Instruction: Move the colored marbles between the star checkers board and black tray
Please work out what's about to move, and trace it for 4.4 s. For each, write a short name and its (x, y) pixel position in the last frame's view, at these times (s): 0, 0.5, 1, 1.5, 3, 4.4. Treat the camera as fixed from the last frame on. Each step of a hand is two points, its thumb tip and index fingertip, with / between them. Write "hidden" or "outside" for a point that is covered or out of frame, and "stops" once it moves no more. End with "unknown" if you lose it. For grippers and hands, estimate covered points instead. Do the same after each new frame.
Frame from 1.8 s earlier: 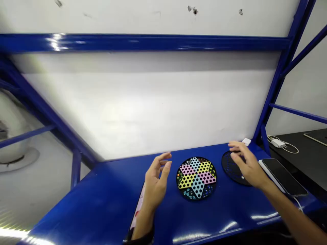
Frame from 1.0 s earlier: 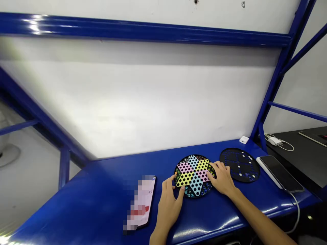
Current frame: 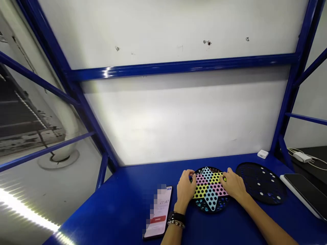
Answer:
left hand: (193, 172)/(194, 171) (196, 176)/(197, 178) stops
right hand: (222, 174)/(224, 180) (224, 178)/(226, 186) (225, 172)/(229, 184) (235, 168)/(237, 173) (222, 179)/(228, 190) (242, 167)/(242, 174)

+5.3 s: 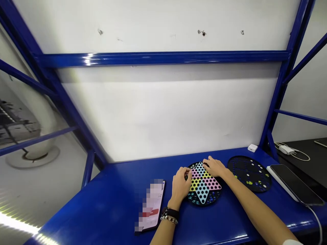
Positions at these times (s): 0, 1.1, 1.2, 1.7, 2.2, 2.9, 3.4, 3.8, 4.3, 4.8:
left hand: (191, 171)/(192, 174) (191, 171)/(192, 175) (191, 171)/(192, 175) (192, 174)/(194, 169) (195, 169)/(197, 163) (192, 172)/(194, 166) (192, 172)/(190, 167) (192, 168)/(190, 168) (191, 168)/(189, 173) (189, 166)/(185, 173)
right hand: (204, 165)/(204, 166) (215, 153)/(219, 163) (222, 152)/(225, 162) (229, 155)/(230, 159) (215, 171)/(217, 176) (205, 206)/(204, 173) (212, 190)/(211, 169) (210, 192)/(210, 171) stops

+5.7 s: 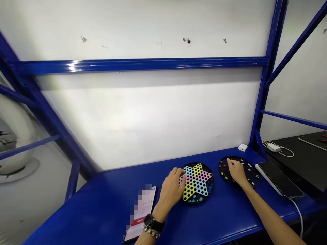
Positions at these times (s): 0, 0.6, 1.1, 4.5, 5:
left hand: (185, 175)/(186, 176) (181, 189)/(177, 189) (184, 190)/(185, 191) (182, 187)/(182, 186) (182, 188)/(182, 189)
right hand: (226, 159)/(231, 170) (222, 169)/(225, 170) (202, 182)/(203, 181) (215, 175)/(211, 175) (215, 174)/(210, 172)

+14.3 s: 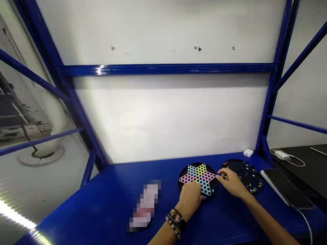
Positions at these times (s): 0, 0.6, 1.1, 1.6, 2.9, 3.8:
round star checkers board: (198, 181) (197, 182) (197, 182) (197, 183) (199, 188) (199, 187)
left hand: (201, 197)/(198, 195) (209, 182)/(210, 179) (206, 205)/(205, 199) (204, 202)/(204, 200) (198, 208)/(203, 208) (202, 200)/(204, 202)
right hand: (217, 175)/(217, 175) (210, 174)/(208, 181) (231, 173)/(232, 176) (220, 179)/(221, 179) (209, 187)/(208, 190) (230, 168)/(232, 179)

